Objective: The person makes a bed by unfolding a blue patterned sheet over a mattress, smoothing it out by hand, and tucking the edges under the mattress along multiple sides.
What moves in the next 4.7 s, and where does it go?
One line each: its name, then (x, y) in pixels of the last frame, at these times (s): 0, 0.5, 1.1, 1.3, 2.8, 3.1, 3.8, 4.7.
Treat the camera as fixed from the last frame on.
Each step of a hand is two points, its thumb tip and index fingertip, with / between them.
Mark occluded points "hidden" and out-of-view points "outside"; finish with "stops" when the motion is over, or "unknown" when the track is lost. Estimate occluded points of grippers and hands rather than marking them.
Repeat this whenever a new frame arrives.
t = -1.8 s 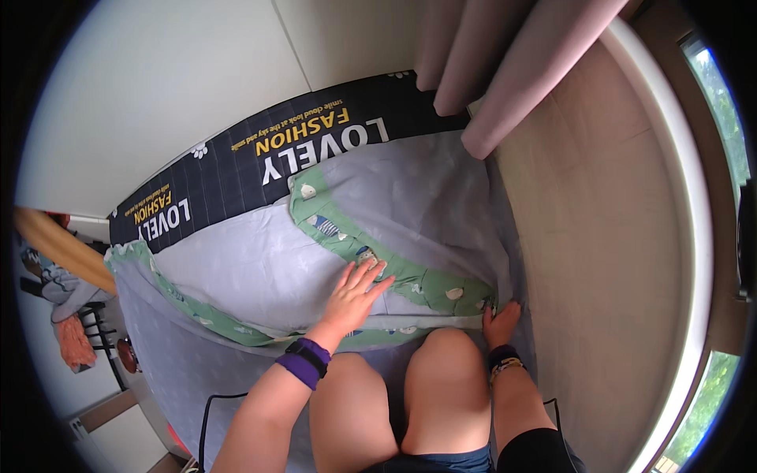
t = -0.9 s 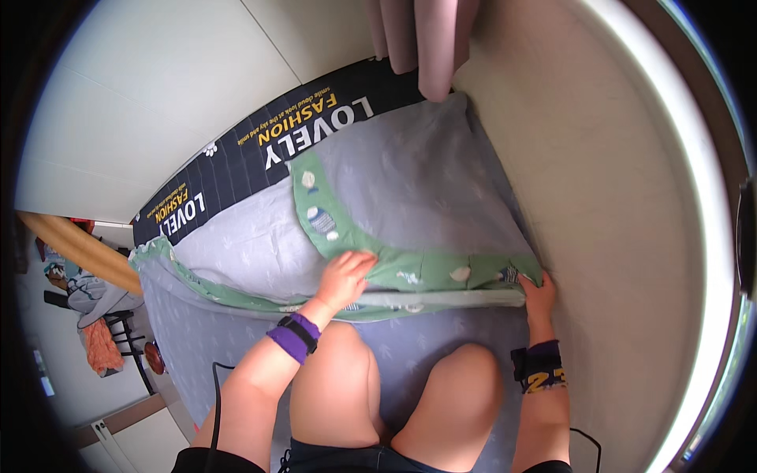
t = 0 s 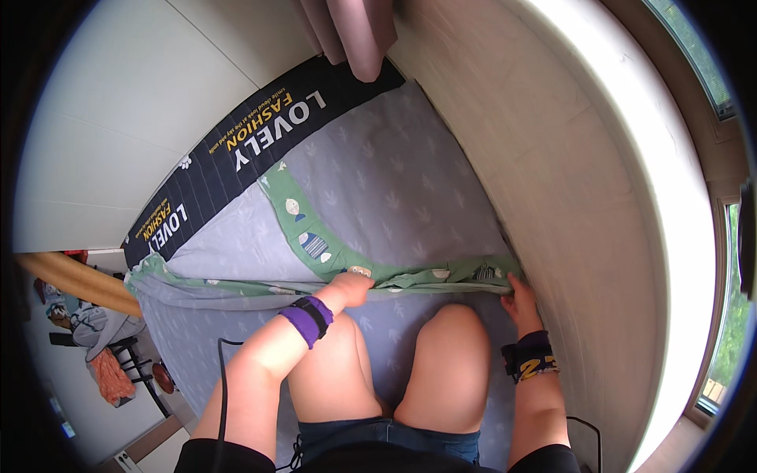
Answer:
blue patterned bed sheet with green border: (390, 290) (371, 270) (375, 294) (377, 287) (351, 228) (355, 224) (375, 268) (356, 230)
left hand: (362, 296)/(368, 289) (325, 295)/(317, 287) (352, 300)/(356, 282) (337, 290)/(333, 281) (324, 163)/(315, 133) (331, 206)/(351, 161) (391, 332)/(410, 304) (294, 136)/(291, 130)
right hand: (509, 276)/(505, 280) (507, 201)/(500, 202) (530, 263)/(523, 259) (528, 254)/(521, 251) (410, 109)/(410, 103) (452, 210)/(459, 213) (526, 267)/(530, 280) (419, 82)/(418, 70)

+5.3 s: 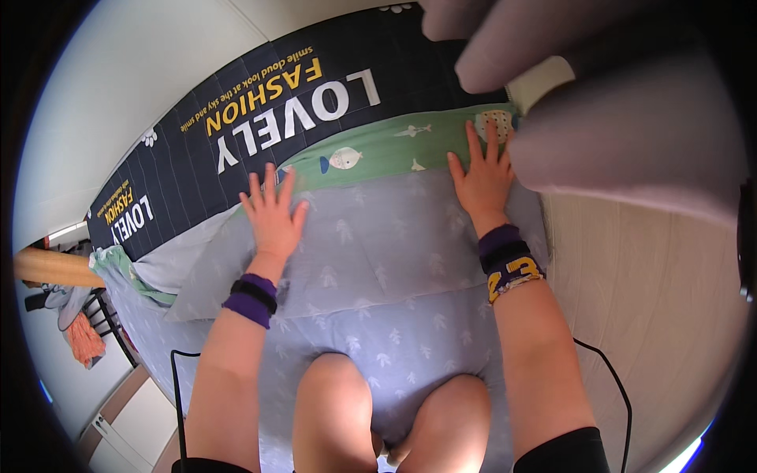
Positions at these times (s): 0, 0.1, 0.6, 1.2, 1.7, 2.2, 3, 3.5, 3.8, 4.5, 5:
blue patterned bed sheet with green border: (378, 296) (372, 291) (325, 289) (291, 308) (246, 333) (197, 317) (188, 330) (178, 328) (169, 328) (185, 348) (188, 346)
left hand: (301, 201)/(290, 171) (284, 200)/(270, 171) (293, 217)/(283, 185) (297, 211)/(287, 179) (241, 228)/(233, 195) (162, 270)/(151, 251) (165, 268)/(152, 249) (145, 265)/(143, 251) (122, 278)/(120, 277) (153, 341)/(150, 334) (155, 356)/(152, 347)
right hand: (451, 156)/(467, 125) (453, 157)/(470, 125) (466, 166)/(480, 135) (326, 284)/(327, 254) (300, 266)/(313, 242) (299, 269)/(315, 244) (281, 269)/(303, 251) (204, 304)/(183, 284) (196, 318)/(192, 314) (208, 337)/(195, 324) (219, 330)/(219, 322)

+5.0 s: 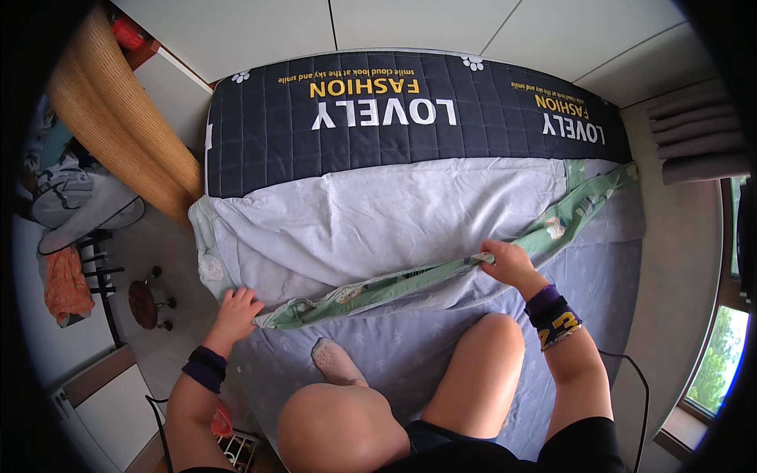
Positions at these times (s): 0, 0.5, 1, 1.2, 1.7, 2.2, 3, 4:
blue patterned bed sheet with green border: (396, 296) (399, 301) (417, 296) (419, 281) (425, 259) (408, 267) (392, 293) (393, 309)
left hand: (256, 324)/(259, 309) (254, 324)/(251, 312) (253, 318)/(255, 310) (222, 298)/(224, 290) (182, 219)/(181, 212) (277, 284)/(270, 261) (252, 324)/(261, 308) (373, 294)/(377, 282)
right hand: (485, 264)/(484, 256) (466, 258)/(470, 264) (460, 270)/(457, 264) (457, 223)/(456, 219) (435, 155)/(437, 143) (469, 268)/(458, 244) (495, 306)/(478, 296) (399, 230)/(385, 216)

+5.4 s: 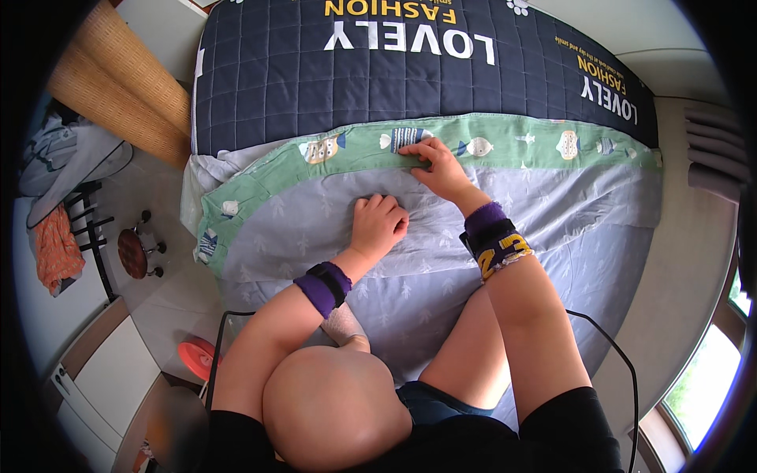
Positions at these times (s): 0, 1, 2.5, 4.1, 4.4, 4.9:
blue patterned bed sheet with green border: (414, 266) (365, 254) (370, 273) (414, 253) (405, 256) (382, 250)
left hand: (403, 222)/(401, 222) (183, 199)/(183, 206) (182, 209)/(176, 207) (261, 285)/(265, 277) (244, 288)/(250, 278) (212, 220)/(200, 215)
right hand: (416, 173)/(403, 154) (414, 171)/(411, 155) (363, 177)/(358, 162) (431, 257)/(421, 248) (419, 265)/(408, 254) (408, 122)/(408, 97)

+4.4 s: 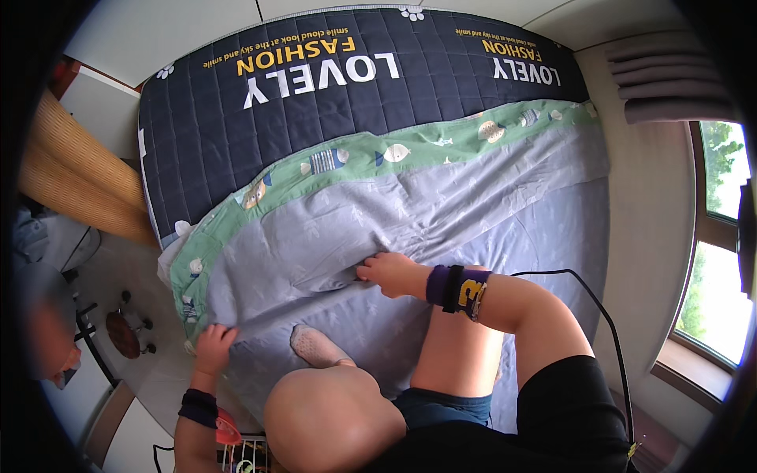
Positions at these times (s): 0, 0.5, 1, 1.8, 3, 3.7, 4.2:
blue patterned bed sheet with green border: (367, 278) (342, 278) (332, 275) (367, 271) (356, 268) (372, 281) (373, 272)
left hand: (230, 341)/(233, 330) (188, 284)/(175, 281) (173, 284)/(165, 284) (224, 338)/(222, 338) (205, 331)/(203, 342) (193, 321)/(194, 326) (170, 317)/(175, 314)
right hand: (381, 283)/(368, 276) (336, 155)/(332, 132) (318, 142)/(314, 123) (419, 250)/(410, 246) (329, 112)/(329, 108) (349, 251)/(342, 237) (383, 243)/(380, 238)

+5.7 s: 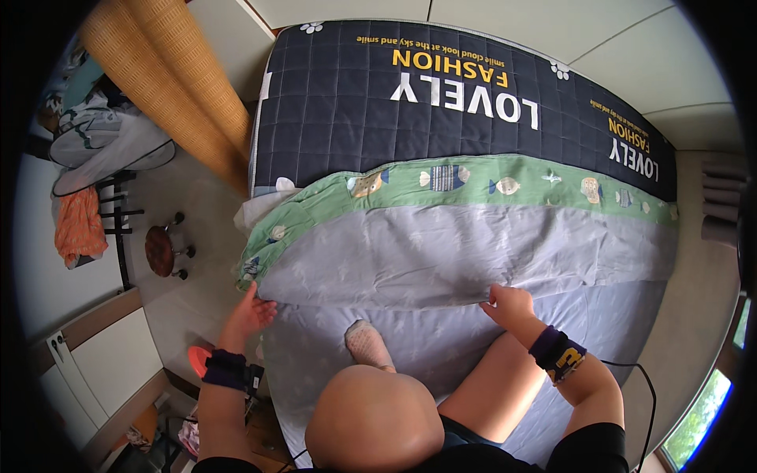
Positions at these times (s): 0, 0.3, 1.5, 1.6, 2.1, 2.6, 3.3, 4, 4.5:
blue patterned bed sheet with green border: (420, 284) (421, 284) (402, 183) (402, 184) (395, 176) (395, 163) (398, 153) (419, 174) (494, 210)
left hand: (253, 283)/(266, 298) (268, 294)/(278, 300) (262, 42)/(274, 48) (265, 42)/(276, 48) (242, 49)/(235, 57) (262, 61)/(269, 73) (245, 61)/(231, 58) (393, 85)/(397, 61) (460, 84)/(462, 55)
right hand: (483, 309)/(490, 300) (480, 300)/(472, 315) (514, 61)/(500, 62) (513, 60)/(499, 60) (521, 58)/(503, 58) (521, 62)/(505, 62) (517, 64)/(504, 66) (515, 63)/(502, 64) (518, 99)/(505, 97)

